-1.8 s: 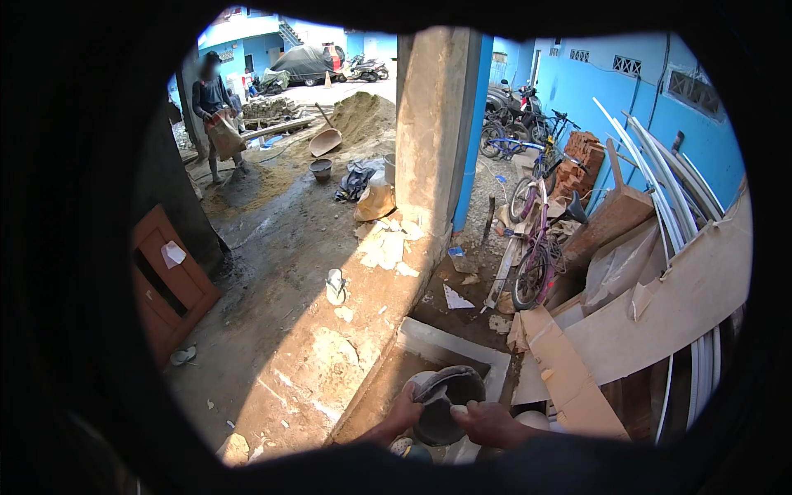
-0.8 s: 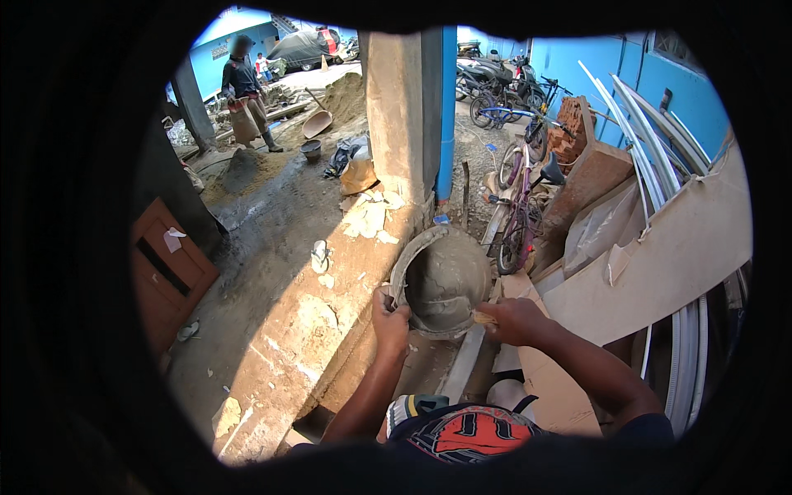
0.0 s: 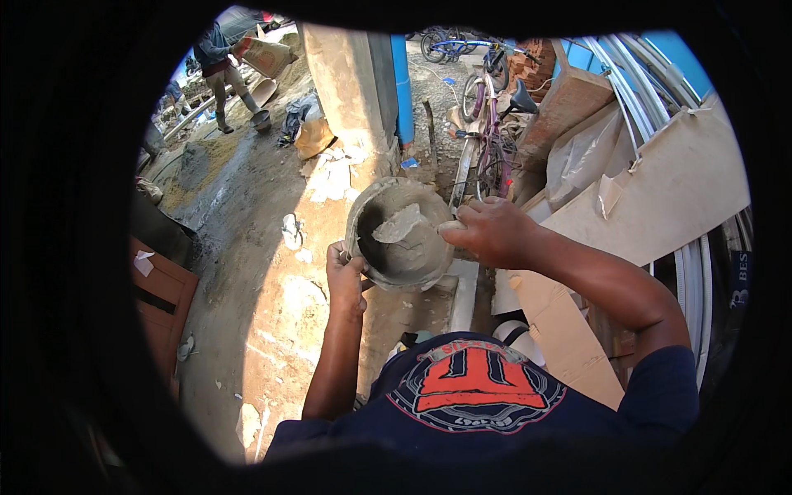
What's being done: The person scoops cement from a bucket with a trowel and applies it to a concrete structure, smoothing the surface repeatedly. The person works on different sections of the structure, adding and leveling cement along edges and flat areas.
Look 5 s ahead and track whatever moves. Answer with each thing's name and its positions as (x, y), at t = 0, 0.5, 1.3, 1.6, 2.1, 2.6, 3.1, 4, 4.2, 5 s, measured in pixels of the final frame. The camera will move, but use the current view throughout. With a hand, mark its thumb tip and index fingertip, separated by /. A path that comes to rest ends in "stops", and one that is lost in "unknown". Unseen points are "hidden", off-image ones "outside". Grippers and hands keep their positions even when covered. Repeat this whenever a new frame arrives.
cement-coated bucket: (401, 235) (403, 235) (390, 218) (400, 225) (435, 226) (434, 213) (426, 214) (411, 224) (412, 228) (400, 233)
pointed steel trowel: (410, 225) (428, 211) (412, 201) (433, 201) (438, 254) (447, 214) (438, 206) (447, 253) (416, 246) (479, 250)
left hand: (364, 263)/(354, 247) (373, 264)/(362, 251) (363, 264)/(349, 256) (370, 257)/(361, 240) (405, 255)/(398, 237) (407, 242)/(398, 229) (398, 245)/(390, 229) (379, 256)/(372, 235) (382, 259)/(374, 238) (362, 268)/(353, 252)
right hand: (468, 244)/(453, 236) (489, 233)/(473, 212) (459, 233)/(447, 226) (469, 227)/(458, 208) (474, 252)/(459, 257) (473, 245)/(464, 225) (462, 218)/(454, 200) (481, 246)/(476, 248) (460, 266)/(452, 257) (529, 274)/(517, 260)

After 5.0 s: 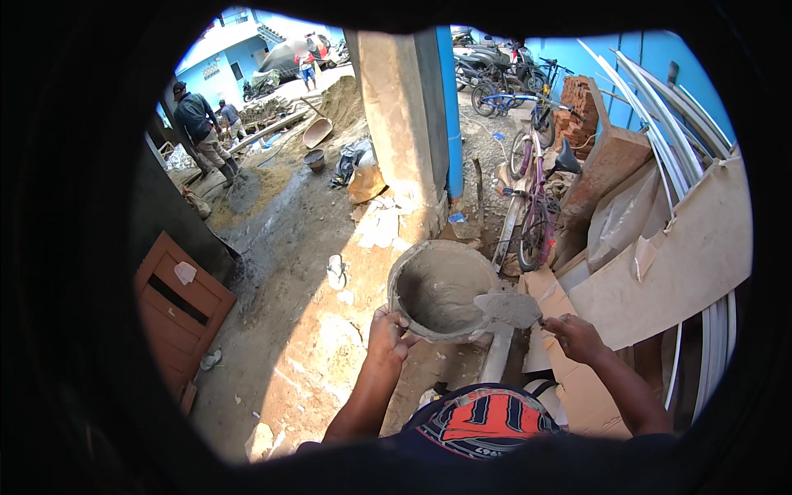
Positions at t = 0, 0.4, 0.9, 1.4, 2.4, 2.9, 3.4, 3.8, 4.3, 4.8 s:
cement-coated bucket: (443, 291) (438, 287) (432, 286) (458, 290) (484, 313) (450, 337) (441, 362) (442, 371) stops
pointed steel trowel: (515, 311) (505, 278) (530, 318) (516, 299) (478, 344) (491, 377) (504, 419) (495, 399) (506, 368) (512, 349)
left hand: (404, 319)/(397, 303) (398, 315)/(390, 302) (392, 316)/(384, 302) (412, 307)/(409, 290) (448, 330)/(442, 318) (418, 351)/(418, 351) (417, 371)/(418, 373) (413, 400)/(400, 398) (430, 424)/(416, 418) (431, 429)/(420, 425)
right hand: (560, 336)/(549, 322) (547, 322)/(543, 316) (570, 328)/(569, 338) (564, 306)/(555, 292) (498, 376)/(503, 364) (498, 398)/(505, 391) (505, 439)/(514, 433) (500, 416)/(504, 411) (510, 383)/(511, 382) (511, 366)/(514, 361)

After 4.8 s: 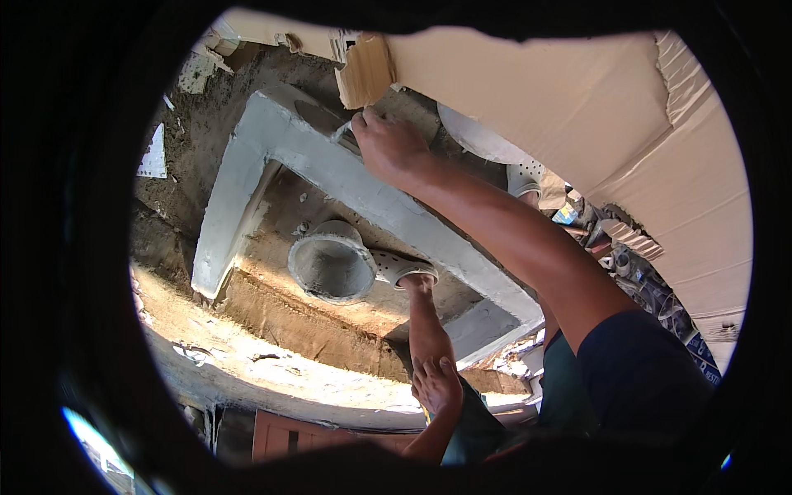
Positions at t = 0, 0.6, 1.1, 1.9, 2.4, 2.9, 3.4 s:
pointed steel trowel: (327, 124) (408, 171) (314, 119) (301, 111) (286, 94) (319, 119) (421, 199)
right hand: (374, 144)/(364, 126) (440, 184)/(447, 184) (358, 128)/(359, 126) (346, 134)/(343, 111) (324, 102)/(326, 80) (372, 136)/(367, 118) (460, 219)/(454, 193)

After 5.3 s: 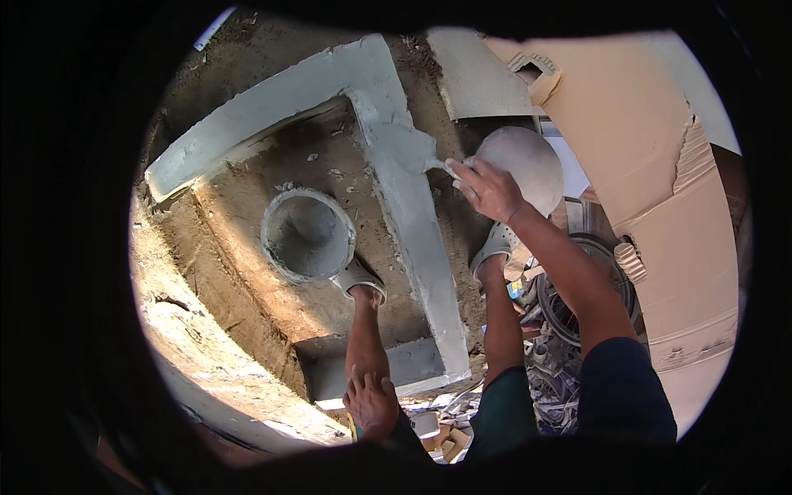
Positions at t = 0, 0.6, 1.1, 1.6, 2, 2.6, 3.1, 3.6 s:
pointed steel trowel: (411, 148) (411, 88) (434, 217) (434, 199) (422, 152) (443, 225) (430, 168) (317, 233)
left hand: (386, 379)/(373, 373) (389, 376)/(374, 370) (389, 374)/(371, 367) (389, 373)/(373, 367) (384, 377)/(368, 370) (383, 375)/(367, 365) (391, 373)/(376, 367) (331, 314)/(322, 312)
right hand: (459, 178)/(449, 154) (437, 100)/(433, 96) (453, 230)/(452, 220) (454, 211)/(447, 214) (442, 159)/(438, 151) (457, 241)/(453, 231) (459, 186)/(450, 186) (374, 231)/(366, 205)

